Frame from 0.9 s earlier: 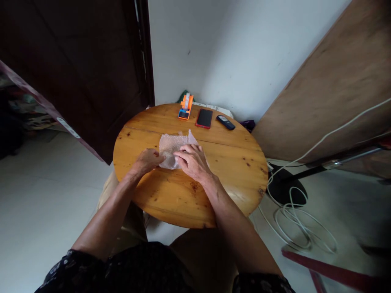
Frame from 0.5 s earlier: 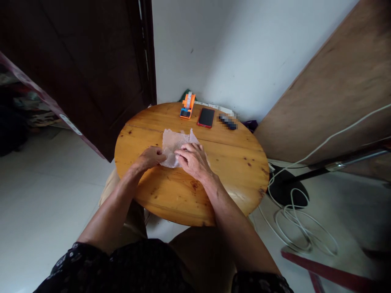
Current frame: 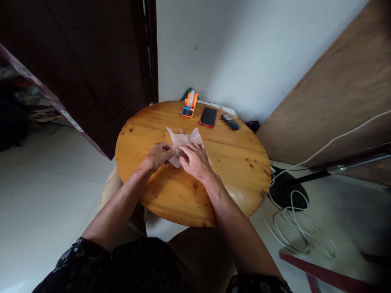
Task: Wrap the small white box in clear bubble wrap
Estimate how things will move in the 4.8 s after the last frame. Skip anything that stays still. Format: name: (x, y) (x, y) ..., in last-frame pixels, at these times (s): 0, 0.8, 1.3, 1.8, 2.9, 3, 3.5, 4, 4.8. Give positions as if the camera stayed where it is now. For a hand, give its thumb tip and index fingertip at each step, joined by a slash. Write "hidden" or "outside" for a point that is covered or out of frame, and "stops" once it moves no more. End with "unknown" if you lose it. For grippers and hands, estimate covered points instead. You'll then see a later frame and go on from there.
clear bubble wrap sheet: (183, 144) (185, 144) (189, 148) (189, 148) (182, 144) (182, 144) (185, 148) (190, 149) (191, 148)
left hand: (175, 153)/(173, 153) (181, 158)/(188, 155) (184, 161)/(189, 159) (184, 163)/(190, 160) (184, 157)/(184, 155) (186, 155)/(183, 157) (183, 158)/(182, 160) (182, 159)/(185, 154) (182, 160)/(190, 153)
right hand: (179, 156)/(175, 149) (185, 161)/(179, 143) (202, 149)/(203, 143) (197, 155)/(196, 145) (185, 159)/(181, 144) (187, 159)/(181, 144) (192, 152)/(195, 139) (196, 149)/(196, 144) (198, 146)/(198, 143)

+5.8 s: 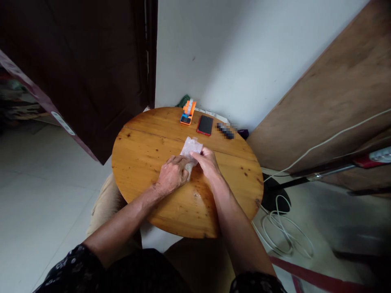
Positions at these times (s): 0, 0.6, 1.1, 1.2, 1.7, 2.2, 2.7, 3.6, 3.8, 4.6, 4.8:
clear bubble wrap sheet: (191, 154) (184, 165) (183, 168) (184, 167) (184, 165) (185, 166) (187, 170) (183, 169) stops
small white box with red logo: hidden hidden hidden hidden hidden hidden (186, 176) (183, 170) stops
left hand: (182, 169)/(191, 161) (181, 167)/(181, 154) (179, 168)/(184, 160) (181, 167)/(185, 161) (187, 168)/(186, 159) (188, 165)/(186, 160) (188, 174)/(189, 162) (182, 166)/(183, 163) (181, 166)/(183, 163) stops
right hand: (190, 152)/(189, 150) (187, 167)/(183, 167) (184, 176)/(180, 166) (186, 174)/(182, 165) (185, 163)/(184, 165) (184, 173)/(185, 161) (191, 159)/(190, 165) (188, 160)/(184, 161) (189, 159)/(185, 160) (188, 163)/(183, 163) (189, 163)/(184, 162)

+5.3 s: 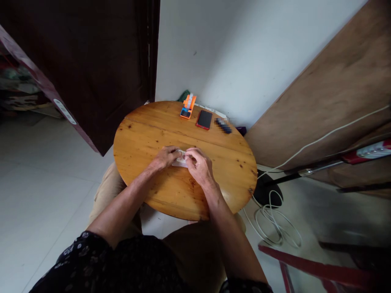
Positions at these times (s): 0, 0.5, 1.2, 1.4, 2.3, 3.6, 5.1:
left hand: (181, 154)/(180, 157) (180, 153)/(180, 157) (178, 152)/(180, 155) (177, 152)/(180, 153) (177, 150)/(179, 147) stops
right hand: (187, 157)/(183, 156) (186, 158)/(183, 156) (185, 158)/(180, 158) (186, 157)/(181, 157) (192, 155)/(186, 155) (189, 156)/(184, 155) (184, 162)/(185, 143)

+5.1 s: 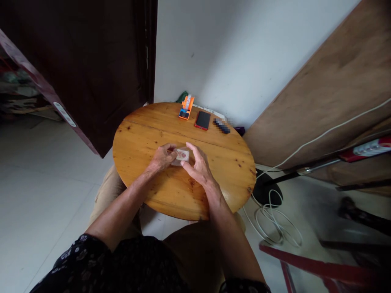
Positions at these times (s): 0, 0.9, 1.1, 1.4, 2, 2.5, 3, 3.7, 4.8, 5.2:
small white box with red logo: (182, 155) (183, 157) (182, 157) (183, 157) (183, 157) (183, 157) (186, 160) hidden (180, 170) (181, 168)
left hand: (176, 152)/(177, 148) (175, 154)/(178, 148) (176, 154)/(178, 147) (177, 154)/(179, 148) (177, 154)/(179, 148) (178, 156)/(181, 150) (183, 160)/(185, 150) (184, 158)/(186, 154) (180, 153)/(182, 145) (183, 156)/(180, 150)
right hand: (183, 162)/(184, 143) (181, 164)/(187, 140) (184, 160)/(190, 138) (188, 154)/(190, 141) (186, 148)/(186, 142) (185, 147)/(184, 146) (193, 142)/(193, 136) (207, 138)/(208, 135) (190, 147)/(191, 151) (195, 144)/(196, 150)

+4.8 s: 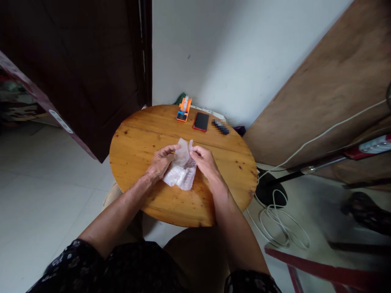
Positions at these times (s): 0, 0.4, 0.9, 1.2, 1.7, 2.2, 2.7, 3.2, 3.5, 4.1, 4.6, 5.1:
clear bubble wrap sheet: (182, 166) (185, 160) (182, 159) (180, 160) (181, 161) (180, 161) (173, 169) (174, 168) (172, 169) (175, 163) stops
small white box with red logo: (177, 175) (178, 172) (179, 169) (179, 169) (179, 169) (179, 169) (179, 169) (179, 169) (179, 171) (208, 154) (221, 158) (221, 158)
left hand: (177, 156)/(179, 148) (181, 159)/(178, 153) (164, 147)/(159, 143) (172, 153)/(171, 146) (175, 156)/(176, 158) (173, 163)/(174, 164) (174, 207)/(173, 209) (168, 174)/(171, 165) (174, 189)/(173, 161) (178, 179)/(173, 152) (181, 177)/(179, 152) (179, 159)/(179, 151)
right hand: (187, 150)/(188, 154) (192, 147)/(193, 153) (202, 150)/(204, 144) (187, 154)/(186, 154) (193, 161)/(197, 170) (192, 164)/(190, 164) (194, 166)/(191, 159) (193, 165)/(189, 158) (188, 174)/(180, 161) (206, 161)/(206, 148) (198, 158)/(193, 147) (190, 157)/(190, 148)

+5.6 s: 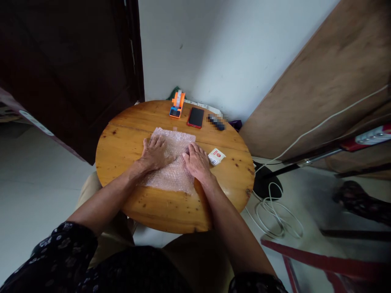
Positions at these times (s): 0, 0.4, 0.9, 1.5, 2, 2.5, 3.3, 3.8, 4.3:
small white box with red logo: (216, 157) (216, 157) (216, 157) (216, 157) (216, 157) (216, 157) (209, 156) (176, 157) (170, 158)
left hand: (174, 155)/(167, 142) (183, 161)/(181, 147) (187, 161)/(183, 146) (182, 152)/(180, 140) (165, 149)/(161, 136) (174, 180)/(176, 165) (182, 189)/(184, 171) (157, 177)/(158, 166) (158, 181)/(157, 168)
right hand: (184, 153)/(186, 145) (186, 153)/(189, 146) (183, 141)/(184, 136) (186, 144)/(189, 138) (183, 143)/(187, 137) (184, 143)/(186, 137) (204, 158)/(207, 145) (177, 163)/(176, 143) (173, 166)/(168, 151)

